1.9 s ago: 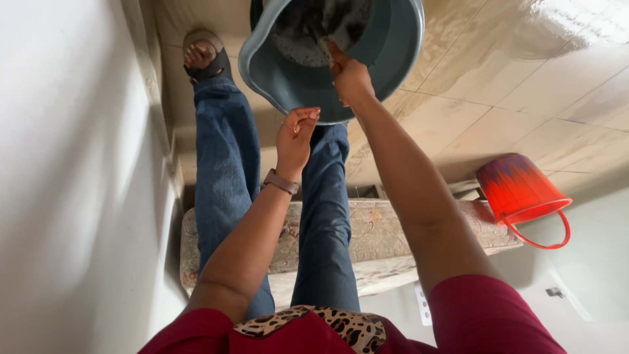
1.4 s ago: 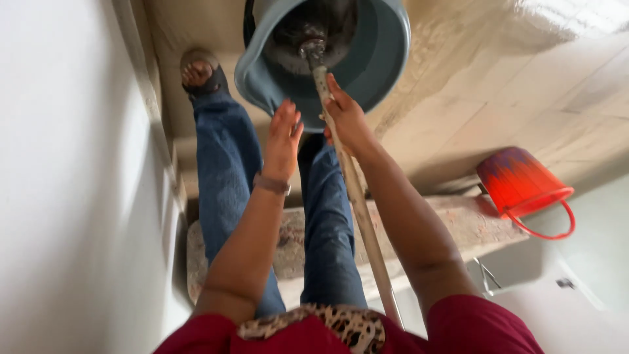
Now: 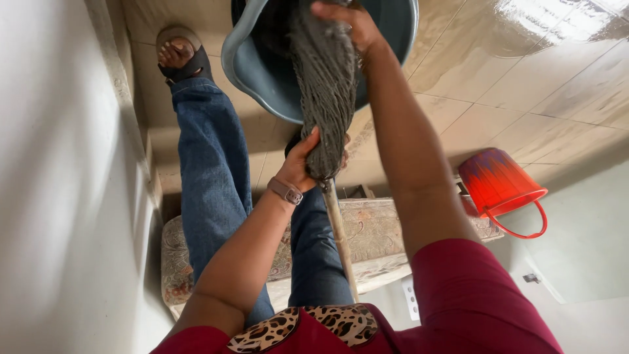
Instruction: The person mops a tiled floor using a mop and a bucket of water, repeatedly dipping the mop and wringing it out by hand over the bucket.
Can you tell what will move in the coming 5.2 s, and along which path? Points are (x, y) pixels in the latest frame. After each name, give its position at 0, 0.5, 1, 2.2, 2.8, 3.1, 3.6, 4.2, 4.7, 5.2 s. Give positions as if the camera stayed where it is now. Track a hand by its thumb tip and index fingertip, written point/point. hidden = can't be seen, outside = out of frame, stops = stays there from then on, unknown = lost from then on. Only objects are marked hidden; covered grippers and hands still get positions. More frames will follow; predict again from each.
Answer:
string mop with wooden handle: (326, 143) (327, 142) (325, 138) (330, 159) (328, 154) (339, 152) (334, 156) (334, 149) (319, 212) (342, 70)
left hand: (314, 129)/(341, 128) (323, 127)/(325, 110) (309, 136)/(338, 141) (334, 127)/(324, 107) (314, 136)/(343, 150) (330, 135)/(354, 139) (342, 131)/(337, 118) (341, 123)/(330, 105) (310, 166)/(327, 172) (267, 97)/(227, 37)
right hand: (319, 13)/(312, 0) (317, 12)/(321, 9) (376, 29)/(329, 10) (302, 56)/(306, 46) (374, 45)/(345, 13) (358, 51)/(360, 27) (307, 69)/(303, 47) (326, 40)/(340, 18) (344, 165)/(309, 171) (361, 172)/(371, 147)

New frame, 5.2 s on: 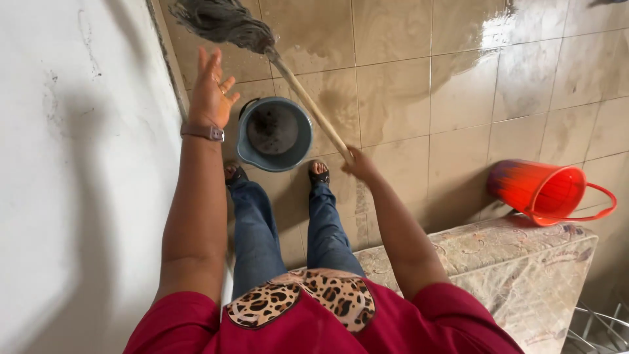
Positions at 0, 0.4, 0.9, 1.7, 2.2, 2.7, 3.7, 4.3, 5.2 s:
string mop with wooden handle: (300, 93) (387, 81) outside outside outside outside outside outside outside
left hand: (214, 58)/(203, 54) (295, 73)/(289, 66) outside outside outside outside outside outside outside
right hand: (342, 170)/(344, 148) (412, 103)/(412, 96) outside (476, 4)/outside outside outside outside outside outside

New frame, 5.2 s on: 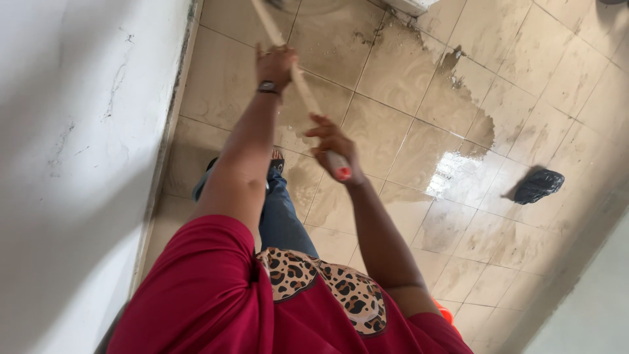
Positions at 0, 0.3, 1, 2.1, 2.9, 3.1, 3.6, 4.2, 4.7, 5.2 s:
string mop with wooden handle: (293, 69) (288, 63) (360, 91) (307, 94) (379, 135) (376, 140) (325, 121) (313, 129) (386, 154) (422, 188)
left hand: (300, 67)/(295, 58) (300, 64)/(292, 62) (376, 106)/(356, 93) (320, 102)/(307, 90) (387, 154)/(374, 141) (386, 158)/(374, 147) (330, 129)/(321, 121) (318, 138)/(307, 133) (385, 161)/(374, 156) (417, 204)/(408, 195)
right hand: (312, 148)/(323, 152) (318, 148)/(327, 153) (380, 163)/(388, 169) (328, 167)/(339, 168) (393, 198)/(401, 202) (426, 212)/(430, 217) (367, 190)/(375, 196) (359, 189)/(370, 193) (444, 221)/(452, 227) (457, 234)/(458, 238)

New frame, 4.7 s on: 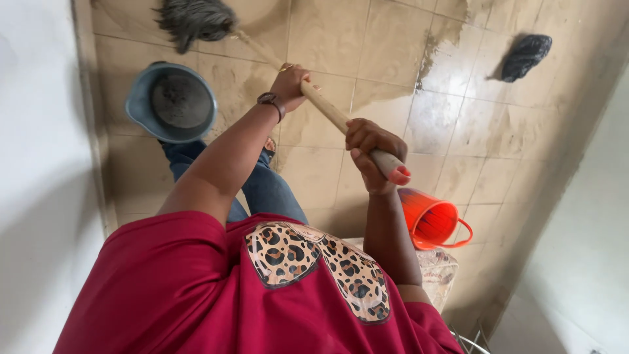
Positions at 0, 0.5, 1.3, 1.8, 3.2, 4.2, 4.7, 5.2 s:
string mop with wooden handle: (300, 84) (353, 112) (211, 78) (203, 81) (281, 115) (230, 88) (327, 50) (355, 52)
left hand: (318, 90)/(306, 87) (366, 129)/(355, 120) (236, 85)/(225, 85) (239, 79)/(224, 85) (294, 112)/(287, 114) (252, 84)/(220, 51) (337, 55)/(326, 20) (361, 71)/(355, 63)
right hand: (354, 153)/(365, 158) (375, 163)/(376, 167) (268, 121)/(266, 119) (251, 119)/(249, 116) (305, 187)/(311, 189) (286, 151)/(293, 149) (359, 115)/(370, 118) (379, 109)/(381, 108)

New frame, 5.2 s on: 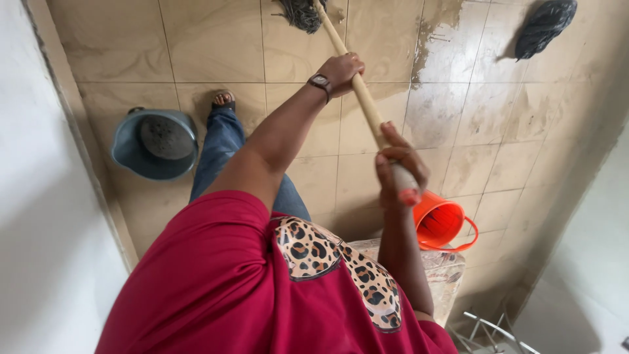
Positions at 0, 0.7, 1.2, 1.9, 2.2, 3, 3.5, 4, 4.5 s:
string mop with wooden handle: (354, 77) (246, 61) (185, 46) (369, 63) (392, 64) (414, 101) (390, 94) (362, 61) (405, 60)
left hand: (362, 84)/(356, 76) (268, 55)/(254, 48) (213, 40)/(176, 6) (375, 55)/(361, 20) (392, 67)/(390, 33) (421, 122)/(405, 103) (393, 101)/(385, 93) (296, 102)/(282, 87) (270, 97)/(259, 89)
right hand: (377, 155)/(379, 154) (301, 147)/(299, 145) (229, 131)/(228, 126) (383, 130)/(388, 125) (399, 131)/(405, 125) (445, 169)/(449, 163) (462, 144)/(463, 139) (368, 62)/(373, 56) (435, 63)/(427, 65)

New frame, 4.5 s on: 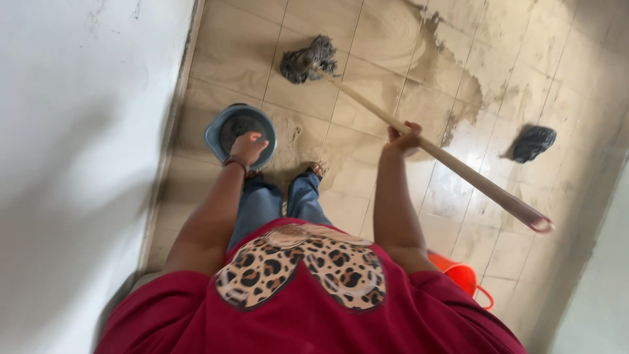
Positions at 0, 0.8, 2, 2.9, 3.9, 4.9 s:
string mop with wooden handle: (388, 120) (389, 183) (373, 193) (319, 199) (340, 179) (351, 213)
left hand: (266, 142)/(258, 136) (338, 142)/(342, 149) (335, 178)/(327, 172) (232, 181)/(230, 175) (232, 174)/(230, 169) (243, 191)/(242, 186)
right hand: (414, 123)/(408, 125) (414, 191)/(407, 186) (432, 208)/(419, 206) (304, 200)/(308, 193) (325, 181)/(330, 177) (338, 208)/(340, 204)

